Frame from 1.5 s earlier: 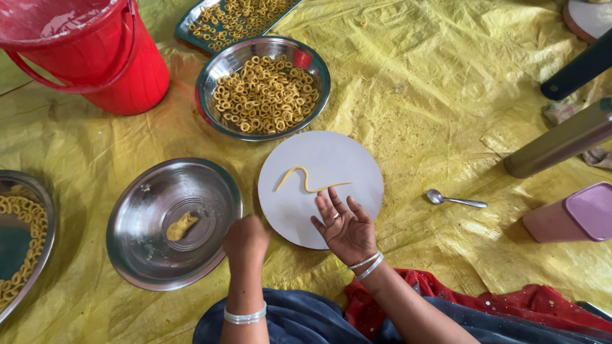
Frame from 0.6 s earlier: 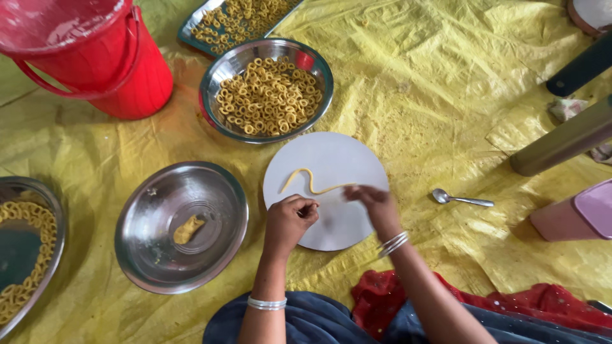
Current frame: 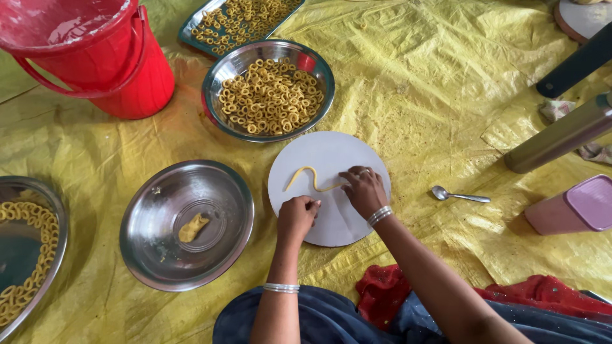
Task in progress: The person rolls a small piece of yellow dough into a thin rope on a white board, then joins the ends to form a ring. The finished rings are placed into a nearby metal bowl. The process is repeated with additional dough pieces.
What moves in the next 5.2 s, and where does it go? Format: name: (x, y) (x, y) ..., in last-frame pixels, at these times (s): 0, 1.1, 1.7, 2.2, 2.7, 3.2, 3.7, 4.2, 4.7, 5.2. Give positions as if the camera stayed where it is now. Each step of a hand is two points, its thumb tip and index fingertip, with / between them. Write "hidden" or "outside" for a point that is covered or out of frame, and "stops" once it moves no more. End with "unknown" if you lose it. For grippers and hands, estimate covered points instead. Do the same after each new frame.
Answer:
left hand: (319, 202)/(316, 211) (325, 189)/(325, 184) (320, 187)/(320, 182) (329, 191)/(329, 185) (333, 194)/(336, 193) (334, 202)/(311, 178) (334, 203)/(328, 187) (332, 199)/(326, 187) (337, 210)/(331, 183) (332, 197)/(333, 190)
right hand: (344, 188)/(342, 176) (345, 197)/(338, 197) (342, 201)/(341, 204) (341, 198)/(342, 190) (344, 198)/(343, 194) (349, 201)/(334, 197) (356, 192)/(349, 186) (342, 206)/(336, 198) (342, 207)/(337, 204) (350, 193)/(347, 184)

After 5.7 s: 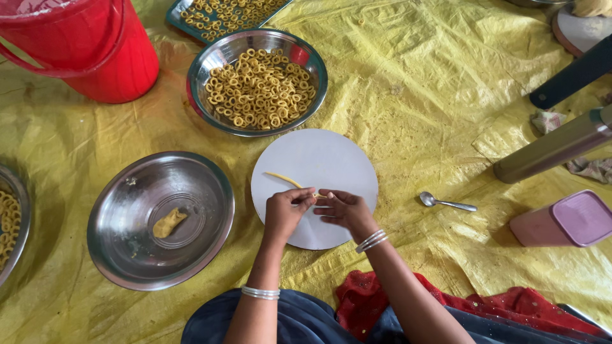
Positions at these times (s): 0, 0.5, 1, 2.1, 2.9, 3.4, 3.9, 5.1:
small yellow dough ring: (317, 196) (312, 210) hidden hidden hidden hidden hidden hidden
left hand: (315, 200)/(315, 191) (311, 194)/(309, 184) (268, 175)/(272, 173) (267, 207)/(272, 207) (326, 264)/(324, 261) outside/(356, 342) (370, 306)/(350, 281) (270, 193)/(273, 181)
right hand: (332, 196)/(322, 195) (322, 196)/(311, 203) (302, 171)/(302, 151) (397, 304)/(396, 299) (394, 290)/(408, 304) (388, 319)/(399, 319) outside/(381, 329) (301, 197)/(304, 179)

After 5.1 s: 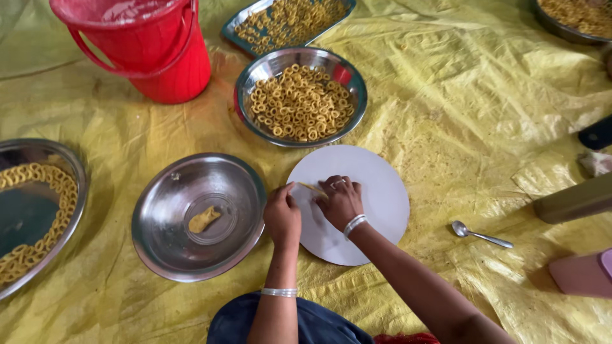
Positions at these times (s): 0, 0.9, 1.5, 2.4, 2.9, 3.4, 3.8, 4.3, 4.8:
yellow dough rope: (310, 188) (320, 204) (312, 203) (319, 201) (316, 202) (316, 197) (315, 202) (298, 197) (303, 193)
left hand: (288, 196)/(291, 185) (289, 196)/(291, 183) (287, 194)/(285, 190) (291, 193)/(293, 170) (307, 194)/(288, 162) (284, 188)/(282, 185) (300, 190)/(286, 167) (283, 193)/(275, 174) (292, 200)/(290, 196)
right hand: (317, 202)/(321, 184) (356, 197)/(355, 196) (342, 220)/(345, 217) (339, 221)/(344, 213) (350, 210)/(349, 211) (354, 207)/(354, 204) (329, 193)/(334, 165) (303, 199)/(319, 162) (305, 174)/(325, 145)

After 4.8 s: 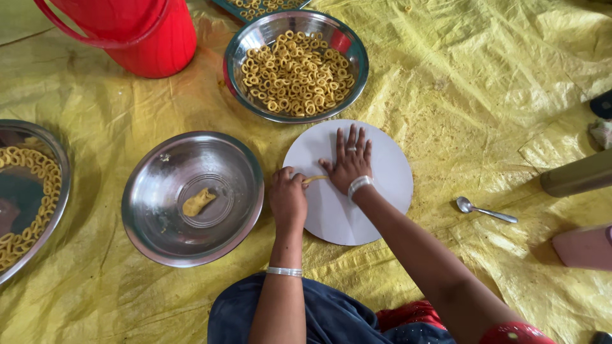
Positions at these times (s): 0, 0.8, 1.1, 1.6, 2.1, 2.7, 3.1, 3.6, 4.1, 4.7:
short yellow dough strand: hidden (334, 201) (337, 172) (351, 194) (346, 178) (340, 160) (368, 208) hidden hidden (344, 180)
left hand: (305, 185)/(303, 181) (296, 181)/(297, 181) (306, 182)/(305, 180) (298, 179)/(296, 174) (296, 176)/(295, 167) (293, 176)/(295, 164) (294, 175)/(295, 165) (295, 174)/(296, 165) (302, 185)/(299, 179) (302, 179)/(300, 169)
right hand: (320, 159)/(342, 128) (326, 210)/(346, 171) (331, 152)/(353, 123) (354, 171)/(367, 141) (330, 173)/(349, 137) (333, 139)/(349, 108) (319, 237)/(326, 193) (326, 201)/(329, 161) (335, 155)/(344, 125) (334, 180)/(341, 145)

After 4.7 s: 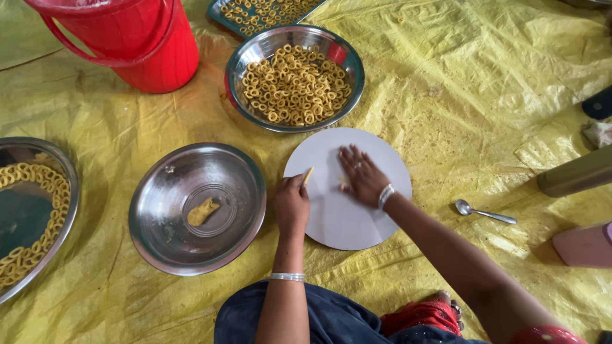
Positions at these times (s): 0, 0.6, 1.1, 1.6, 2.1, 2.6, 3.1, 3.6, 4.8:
short yellow dough strand: (344, 185) (347, 191) (355, 208) (356, 184) (357, 161) (361, 160) (348, 190) (343, 149) (345, 187)
left hand: (303, 186)/(302, 176) (299, 183)/(299, 173) (296, 178)/(299, 171) (296, 178)/(300, 170) (298, 179)/(301, 171) (298, 179)/(301, 171) (297, 179)/(300, 169) (296, 177)/(297, 168) (344, 188)/(345, 188)
right hand: (335, 186)/(340, 151) (343, 197)/(345, 158) (335, 255)/(330, 207) (340, 208)/(346, 170) (355, 171)/(365, 139) (351, 166)/(367, 137) (352, 164)/(348, 156) (348, 138)/(350, 134) (357, 199)/(356, 189)

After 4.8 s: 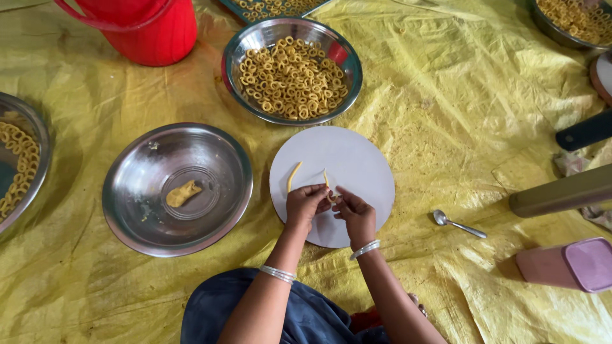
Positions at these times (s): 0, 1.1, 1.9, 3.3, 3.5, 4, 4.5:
short yellow dough strand: (328, 187) (329, 191) (328, 194) hidden (338, 194) (339, 195) (334, 197)
small yellow dough ring: hidden hidden (329, 210) (331, 187) hidden hidden hidden
left hand: (326, 188)/(328, 188) (327, 196)/(328, 199) (328, 202)/(318, 179) (309, 177)/(309, 172) (300, 172)/(303, 169) (309, 183)/(313, 177) (323, 197)/(327, 202)
right hand: (338, 200)/(338, 190) (332, 202)/(342, 191) (337, 204)/(333, 200) (350, 166)/(332, 173) (353, 129)/(356, 117) (357, 206)/(354, 202) (346, 204)/(347, 202)

